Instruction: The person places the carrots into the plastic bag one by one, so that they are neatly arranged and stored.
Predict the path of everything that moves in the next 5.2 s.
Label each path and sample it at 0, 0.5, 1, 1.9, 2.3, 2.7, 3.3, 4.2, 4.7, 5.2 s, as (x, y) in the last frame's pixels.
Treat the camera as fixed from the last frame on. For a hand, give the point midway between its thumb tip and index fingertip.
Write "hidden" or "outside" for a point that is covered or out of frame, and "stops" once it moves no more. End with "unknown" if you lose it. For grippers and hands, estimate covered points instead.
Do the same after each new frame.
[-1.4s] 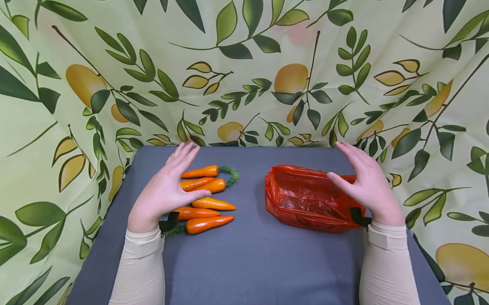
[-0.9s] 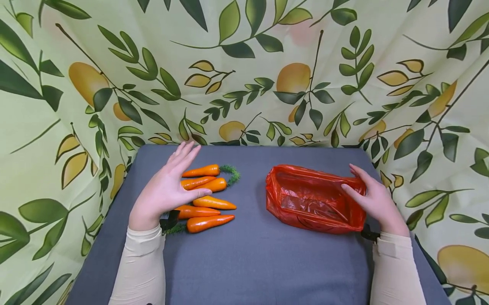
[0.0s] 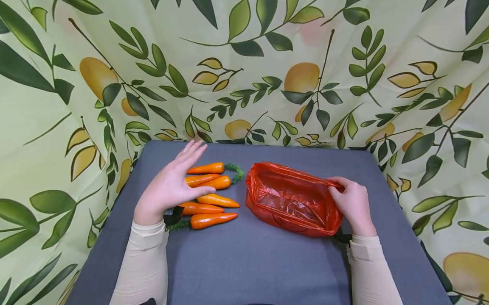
red plastic bag: (294, 200) (293, 201) (287, 199) (290, 200) (290, 201) (291, 201) (296, 204) (297, 205) (301, 208) (299, 210)
orange carrot: (211, 220) (211, 220) (211, 220) (211, 220) (212, 222) (210, 217) (221, 189) (277, 184) (294, 197) (300, 204)
left hand: (211, 168) (187, 177) (190, 213) (219, 224) (216, 225) (213, 220) (225, 192) (279, 186) (294, 198) (299, 206)

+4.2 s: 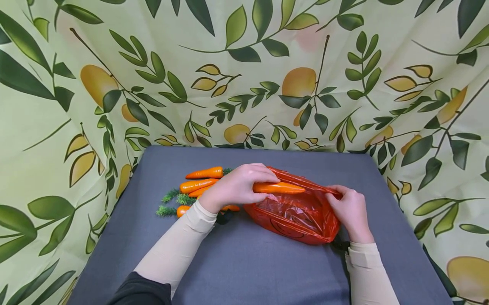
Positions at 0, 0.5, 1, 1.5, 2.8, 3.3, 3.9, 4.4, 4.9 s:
orange carrot: (275, 187) (292, 200) (298, 208) (300, 211) (297, 219) (292, 217) stops
left hand: (277, 190) (293, 202) (299, 210) (301, 213) (299, 219) (300, 207) (269, 191) (224, 188) (202, 189)

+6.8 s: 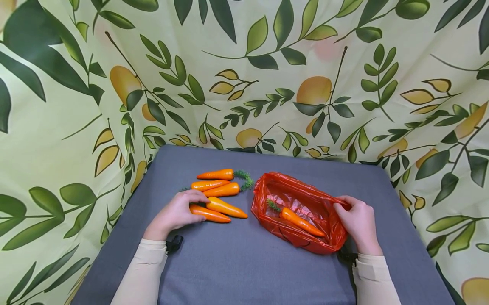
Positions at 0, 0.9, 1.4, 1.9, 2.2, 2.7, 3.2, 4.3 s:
orange carrot: (208, 214) (210, 217) (211, 217) (211, 216) (211, 211) (215, 194) (231, 180) (284, 184)
left hand: (208, 213) (206, 220) (208, 221) (208, 219) (209, 214) (211, 197) (229, 183) (281, 187)

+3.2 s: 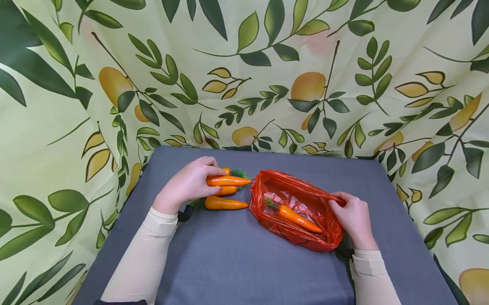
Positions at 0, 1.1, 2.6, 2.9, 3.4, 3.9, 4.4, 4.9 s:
orange carrot: (225, 181) (278, 183) (308, 206) (306, 210) (305, 212) (305, 212) (301, 210) (301, 210)
left hand: (225, 183) (277, 186) (305, 209) (302, 211) (301, 212) (300, 213) (303, 207) (302, 200)

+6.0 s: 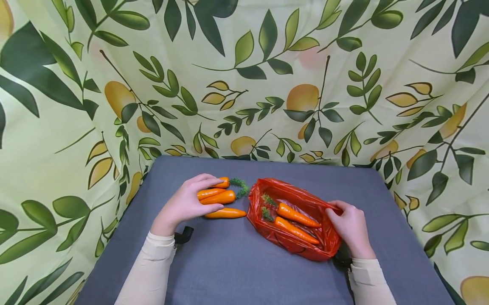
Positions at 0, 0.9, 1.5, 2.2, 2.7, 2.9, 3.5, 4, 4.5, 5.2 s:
yellow-orange carrot: (224, 213) (224, 213) (224, 213) (223, 213) (223, 214) (223, 214) (221, 207) (223, 198) (232, 193) (248, 191)
left hand: (226, 196) (218, 205) (221, 213) (220, 216) (220, 218) (219, 218) (218, 211) (220, 202) (229, 197) (245, 194)

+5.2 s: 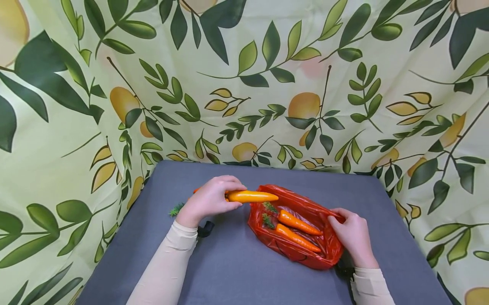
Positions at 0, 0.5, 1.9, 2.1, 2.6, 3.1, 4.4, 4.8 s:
yellow-orange carrot: (251, 197) (265, 197) (297, 213) (299, 216) (300, 224) (299, 226) stops
left hand: (246, 200) (260, 199) (293, 214) (295, 216) (296, 222) (296, 225) (300, 226) (303, 221)

